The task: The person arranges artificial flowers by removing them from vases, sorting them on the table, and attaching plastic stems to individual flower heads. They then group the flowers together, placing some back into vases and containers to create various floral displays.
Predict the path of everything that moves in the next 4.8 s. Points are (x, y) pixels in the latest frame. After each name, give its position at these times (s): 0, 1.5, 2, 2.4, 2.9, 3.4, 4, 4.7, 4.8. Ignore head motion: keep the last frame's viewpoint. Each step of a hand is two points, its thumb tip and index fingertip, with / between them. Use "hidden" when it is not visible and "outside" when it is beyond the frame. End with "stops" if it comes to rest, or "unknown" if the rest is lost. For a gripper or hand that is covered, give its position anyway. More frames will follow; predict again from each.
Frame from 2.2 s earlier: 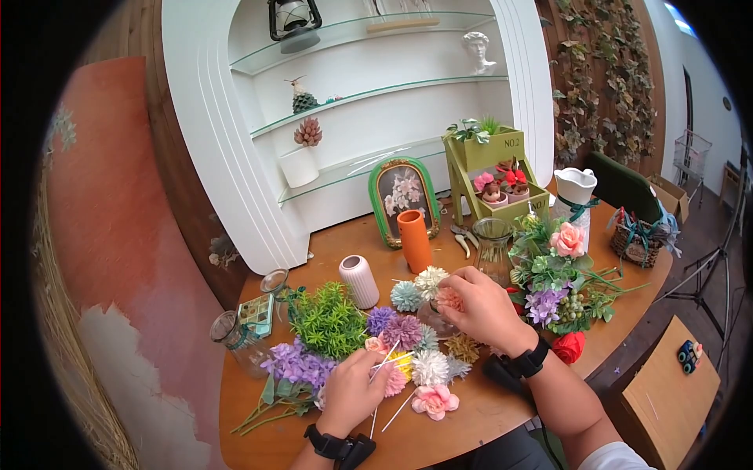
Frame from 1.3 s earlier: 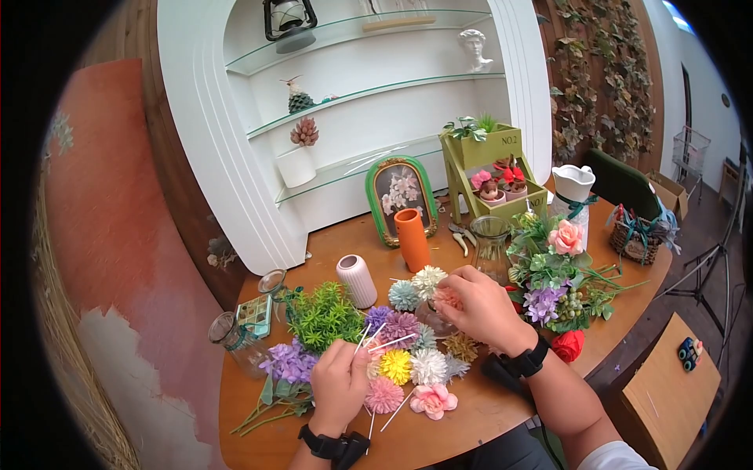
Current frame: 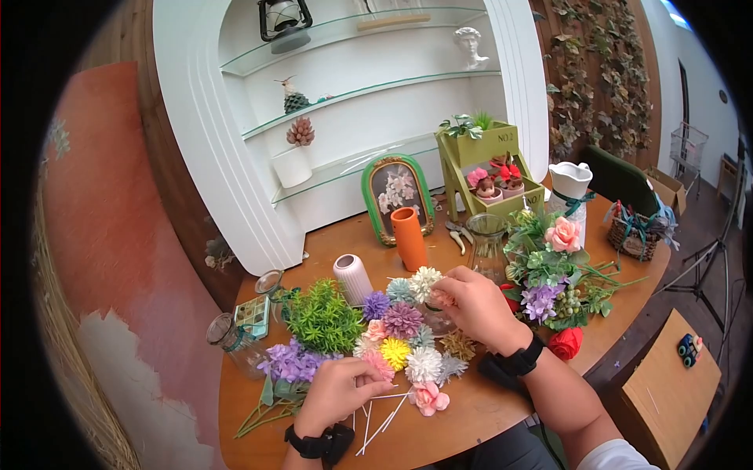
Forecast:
cream and peach pompom flower bunch: (432, 288) (390, 346) (392, 346) (397, 347) (416, 338) (469, 279) (468, 271) (483, 293) (485, 296)
pair of white plastic stems: hidden (406, 380) (393, 378) (385, 371) (395, 363) (388, 343) (400, 378) stops
left hand: (390, 390)/(379, 382) (386, 373)/(389, 356) (364, 366)/(399, 366) (369, 358)/(394, 369) (385, 363)/(392, 381) (366, 357)/(380, 369) (396, 382)/(391, 373) (390, 372)/(384, 370) (390, 371)/(384, 369)
right hand: (445, 308)/(438, 286) (400, 354)/(385, 331) (388, 362)/(383, 323) (399, 362)/(401, 334) (407, 341)/(405, 327) (462, 285)/(458, 278) (465, 278)/(468, 251) (442, 312)/(443, 283) (437, 323)/(433, 288)

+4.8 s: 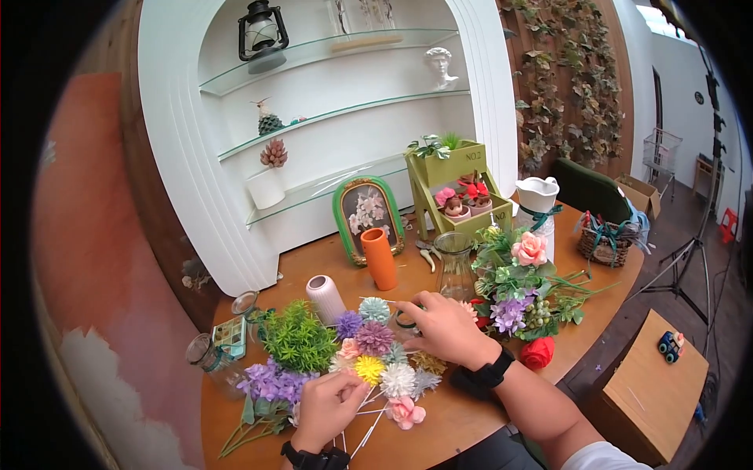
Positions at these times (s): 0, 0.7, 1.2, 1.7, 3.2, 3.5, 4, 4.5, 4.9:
pink rose bouquet with green leaves: (514, 260) (514, 260) (514, 260) (514, 260) (511, 254) (507, 255) (569, 135) (287, 298) (311, 321)
left hand: (365, 387)/(359, 385) (364, 384)/(356, 386) (341, 372)/(346, 386) (325, 382)/(336, 379) (333, 391)/(339, 399) (333, 391)/(340, 399) (331, 389)/(340, 396) (297, 384)/(251, 336) (307, 407)/(291, 374)
right hand: (409, 340)/(403, 306) (392, 349)/(386, 335) (384, 352)/(391, 342) (424, 389)/(450, 388) (577, 281)/(573, 277) (582, 269)/(578, 266) (582, 244)/(577, 233) (395, 338)/(386, 333) (409, 345)/(402, 341)

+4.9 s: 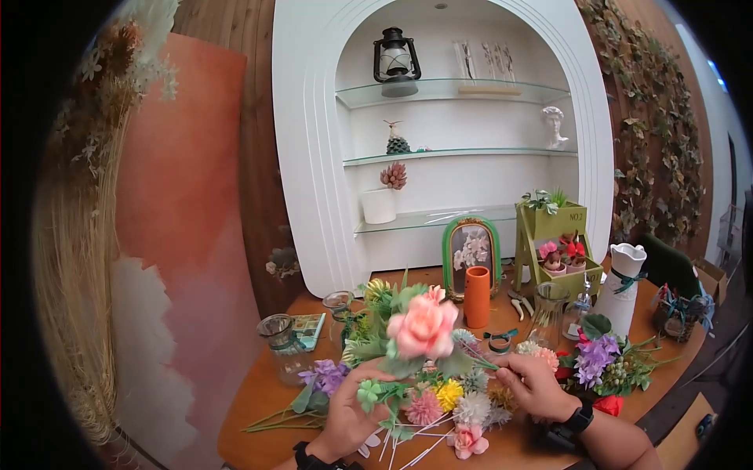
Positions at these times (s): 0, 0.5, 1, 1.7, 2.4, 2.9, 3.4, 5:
pink rose bouquet with green leaves: (406, 333) (406, 341) (404, 344) (435, 310) (419, 336) stops
left hand: (388, 406)/(381, 371) (381, 396)/(380, 368) (378, 391)/(382, 371) (379, 388)/(390, 384) (380, 391)/(385, 375) (383, 394)/(385, 378) (383, 395)/(388, 379) (383, 401)/(403, 397)

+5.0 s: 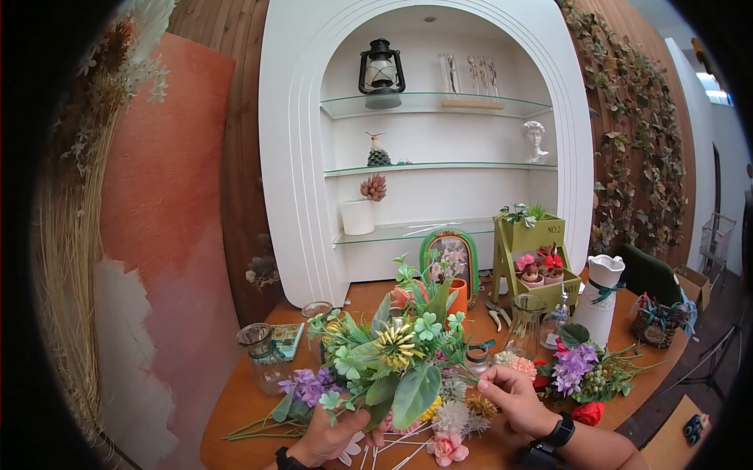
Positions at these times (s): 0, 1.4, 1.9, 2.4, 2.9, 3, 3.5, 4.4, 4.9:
pink rose bouquet with green leaves: (394, 345) (391, 351) (388, 354) (422, 309) (407, 323) (396, 333) (389, 355) stops
left hand: (362, 410)/(382, 406) (358, 409)/(375, 400) (361, 412)/(375, 397) (340, 391)/(373, 398) (416, 411)/(427, 393) (421, 407)/(430, 380) (394, 410)/(414, 419) (393, 410)/(411, 412) (394, 413)/(414, 412)
right hand: (479, 385)/(475, 388) (477, 388)/(473, 390) (477, 389)/(473, 390) (488, 380)/(483, 378) (482, 385)/(471, 375) (481, 387)/(470, 375) (471, 397)/(461, 386) (470, 398)/(460, 388) unknown

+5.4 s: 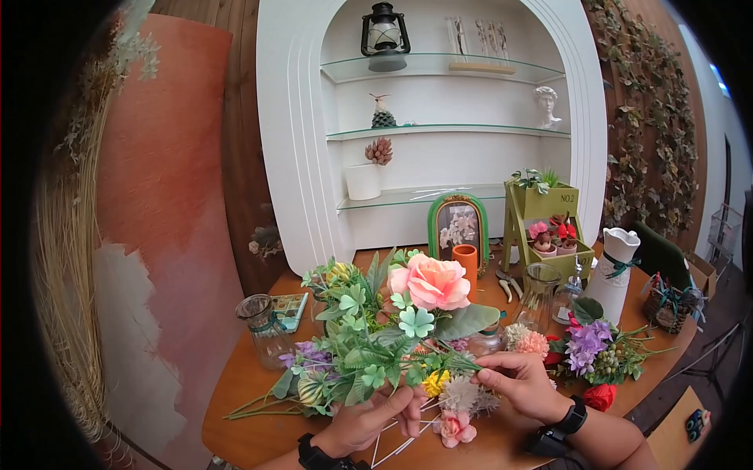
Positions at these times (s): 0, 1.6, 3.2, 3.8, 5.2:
left hand: (402, 392)/(418, 391) (411, 393)/(424, 387) (411, 397)/(416, 373) (412, 394)/(424, 400) (414, 398)/(431, 390)

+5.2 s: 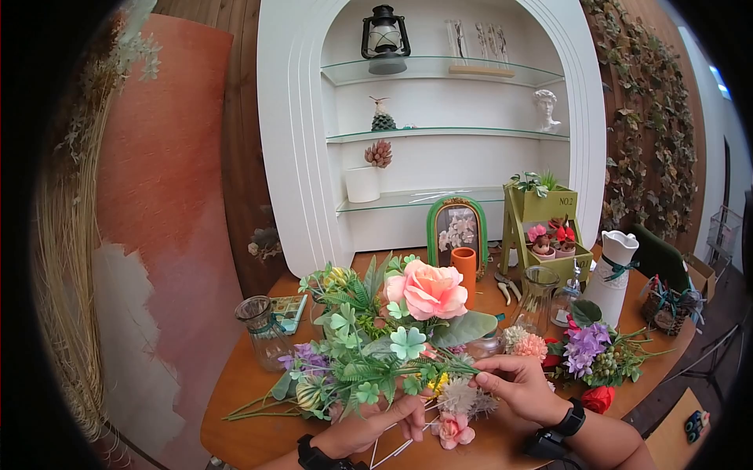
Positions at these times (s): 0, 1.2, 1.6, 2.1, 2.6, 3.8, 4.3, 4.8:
pink rose bouquet with green leaves: (388, 331) (498, 227) (501, 270) (576, 182) (570, 170) (478, 166) (467, 174) (469, 175)
left hand: (413, 400)/(430, 392) (424, 411)/(437, 408) stops

